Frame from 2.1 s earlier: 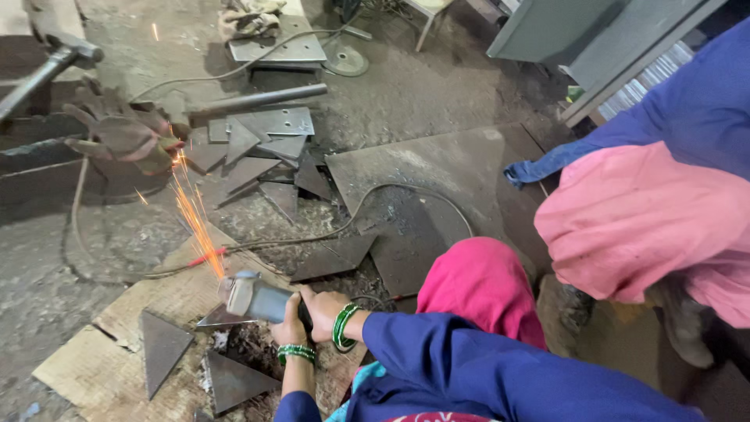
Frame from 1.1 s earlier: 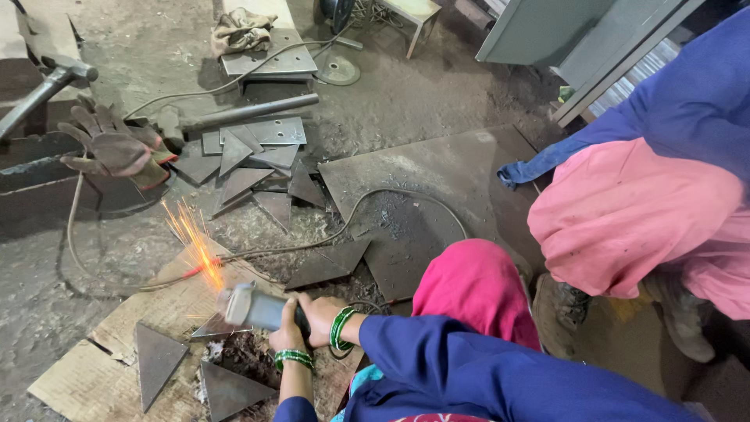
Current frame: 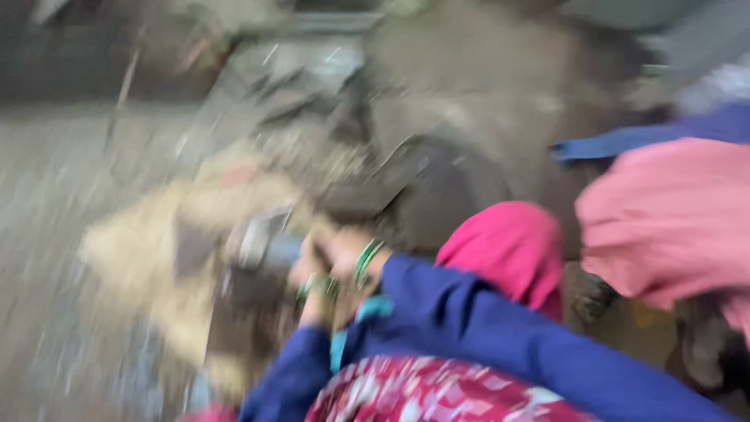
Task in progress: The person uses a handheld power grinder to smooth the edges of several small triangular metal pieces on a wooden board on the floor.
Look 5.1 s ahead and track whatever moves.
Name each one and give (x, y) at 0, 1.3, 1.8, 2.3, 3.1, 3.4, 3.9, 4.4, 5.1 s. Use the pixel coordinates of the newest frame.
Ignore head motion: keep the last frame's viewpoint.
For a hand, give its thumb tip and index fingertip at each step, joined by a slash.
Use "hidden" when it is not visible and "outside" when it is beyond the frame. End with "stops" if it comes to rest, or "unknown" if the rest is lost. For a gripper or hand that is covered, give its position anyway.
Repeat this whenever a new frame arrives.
grey handheld angle grinder: (277, 249) (313, 197) (316, 237) (313, 230) (335, 204) (325, 219) (310, 223) (306, 209) (281, 205)
left hand: (320, 246)/(315, 265) (345, 201)/(309, 221) (346, 239)/(334, 250) (341, 226)/(337, 243) (365, 209)/(345, 221) (354, 221)/(333, 237) (337, 222)/(320, 235) (334, 213)/(324, 223) (314, 201)/(297, 220)
right hand: (326, 275)/(325, 245) (347, 232)/(349, 197) (346, 277)/(357, 243) (356, 262)/(351, 231) (362, 245)/(374, 207) (369, 249)/(364, 214) (357, 250)/(352, 215) (350, 243)/(348, 204) (325, 233)/(328, 198)

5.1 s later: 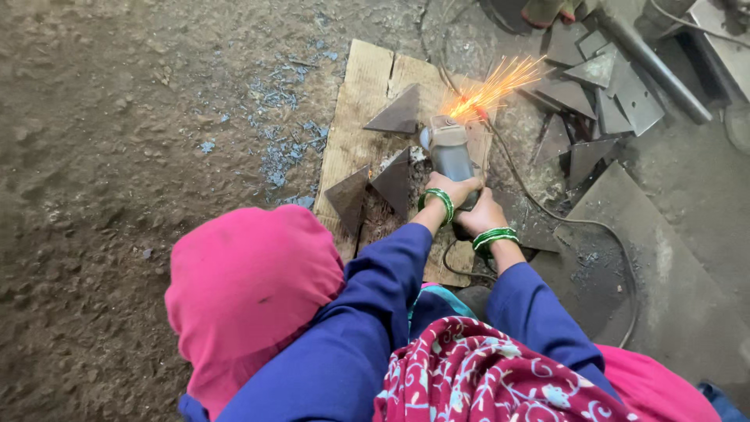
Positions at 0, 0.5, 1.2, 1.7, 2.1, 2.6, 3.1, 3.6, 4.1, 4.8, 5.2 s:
grey handheld angle grinder: (451, 159) (480, 183) (475, 189) (493, 211) (481, 215) (470, 215) (465, 213) (480, 211) (475, 216) (463, 210) (462, 163)
left hand: (482, 186)/(445, 182) (503, 210)/(463, 199) (497, 215)/(456, 205) (511, 244)/(468, 224) (504, 242)/(463, 228) (499, 240)/(459, 228) (494, 242)/(449, 226) (503, 242)/(460, 227) (503, 247)/(469, 234) (494, 239)/(450, 229) (489, 189)/(453, 185)
right hand: (456, 214)/(482, 193) (476, 233)/(506, 214) (471, 239)/(499, 222) (477, 260)/(513, 249) (473, 270)/(509, 245) (471, 273)/(501, 243) (465, 270)/(498, 237) (471, 266)/(504, 239) (470, 272)/(504, 241) (465, 267)/(494, 235) (464, 216)/(495, 190)

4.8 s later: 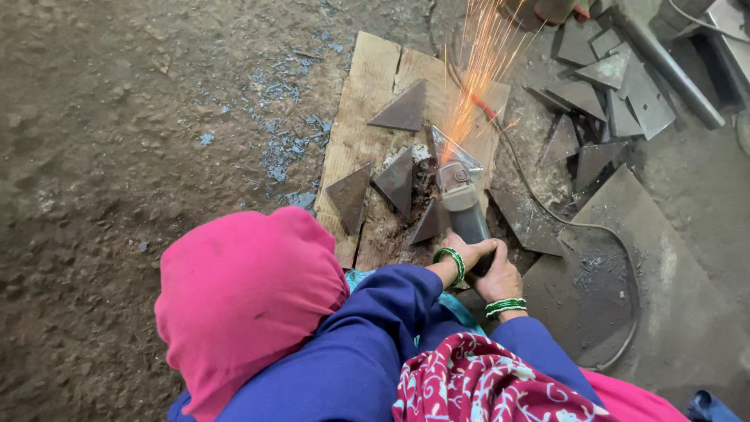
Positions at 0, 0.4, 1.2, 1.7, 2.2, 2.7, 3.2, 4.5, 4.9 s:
grey handheld angle grinder: (465, 216) (466, 169) (475, 190) (488, 226) (478, 178) (489, 198) (504, 216) (496, 218) (477, 187)
left hand: (495, 246)/(451, 234) (493, 196)/(456, 190) (500, 222)/(448, 200) (513, 263)/(468, 247) (502, 210)/(459, 194) (511, 230)/(465, 208) (523, 255)/(476, 225) (514, 251)/(471, 226) (500, 215)/(453, 198)
right hand: (465, 272)/(495, 242) (467, 222)/(497, 197) (479, 247)/(503, 222) (487, 283)/(512, 262) (479, 231)/(503, 215) (487, 246)/(509, 226) (490, 263)/(516, 247) (484, 261)/(507, 250) (474, 236)/(499, 225)

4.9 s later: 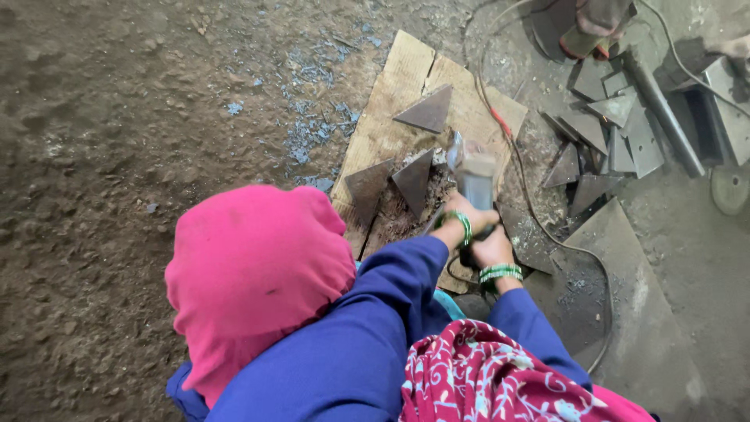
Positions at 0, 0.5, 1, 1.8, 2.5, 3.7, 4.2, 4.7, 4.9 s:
grey handheld angle grinder: (477, 190) (483, 185) (472, 216) (475, 165) (483, 210) (491, 213) (506, 218) (506, 222) (482, 193)
left hand: (497, 220)/(452, 198) (500, 218)/(457, 197) (492, 250)/(449, 231) (498, 199)/(454, 179) (503, 243)/(463, 220) (507, 247)/(464, 222) (516, 255)/(479, 228) (520, 257)/(477, 225) (502, 225)/(461, 202)
right hand: (468, 238)/(492, 230) (473, 237)/(494, 229) (468, 274)/(492, 262) (472, 218)/(494, 208) (478, 262)/(502, 250) (476, 263)/(507, 252) (480, 267)/(513, 267) (484, 269)/(516, 265) (475, 249)/(500, 238)

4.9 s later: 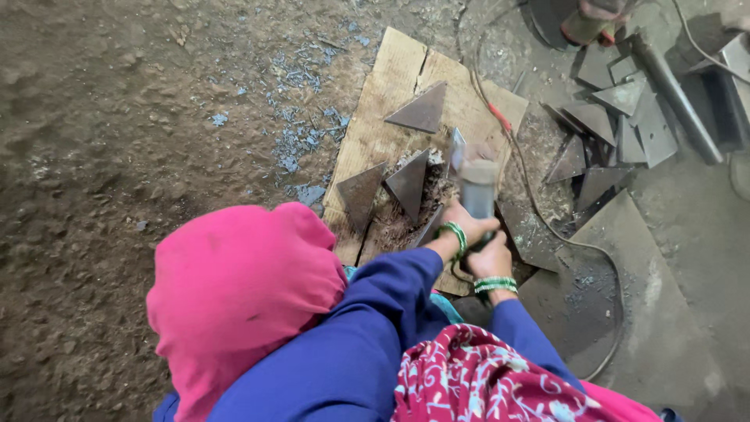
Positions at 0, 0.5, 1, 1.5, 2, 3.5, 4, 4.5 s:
grey handheld angle grinder: (477, 192) (487, 205) (488, 217) (478, 207) (480, 183) (488, 214) (496, 200) (481, 159)
left hand: (497, 224)/(457, 202) (504, 237)/(462, 214) (505, 251)/(463, 226) (495, 242)/(453, 218) (500, 213)/(456, 193) (508, 249)/(466, 225) (512, 235)/(471, 206) (505, 190)/(457, 172)
right hand: (471, 249)/(496, 236) (474, 258)/(505, 247) (473, 268)/(503, 262) (467, 264)/(496, 249) (473, 234)/(501, 222) (481, 271)/(509, 258) (483, 250)/(507, 236) (476, 216)/(486, 207)

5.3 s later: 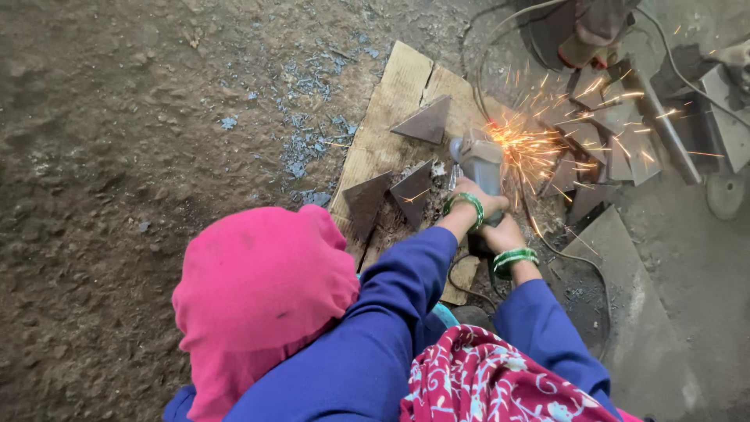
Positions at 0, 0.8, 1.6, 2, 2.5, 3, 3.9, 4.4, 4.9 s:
grey handheld angle grinder: (483, 172) (496, 185) (504, 239) (483, 233) (471, 233) (484, 231) (474, 178) (478, 208) (476, 235)
left hand: (506, 204)/(462, 184) (515, 219)/(469, 193) (516, 278)/(479, 245) (497, 267)/(458, 241) (491, 270)/(450, 241) (499, 269)/(461, 242) (499, 212)/(454, 192) (499, 242)/(453, 217) (492, 271)/(452, 248)
right hand: (479, 227)/(489, 219) (485, 238)/(497, 230) (476, 289)/(505, 280) (465, 286)/(501, 274) (457, 286)/(495, 271) (463, 282)/(501, 271) (473, 237)/(497, 225) (474, 260)/(496, 247) (466, 289)/(494, 272)

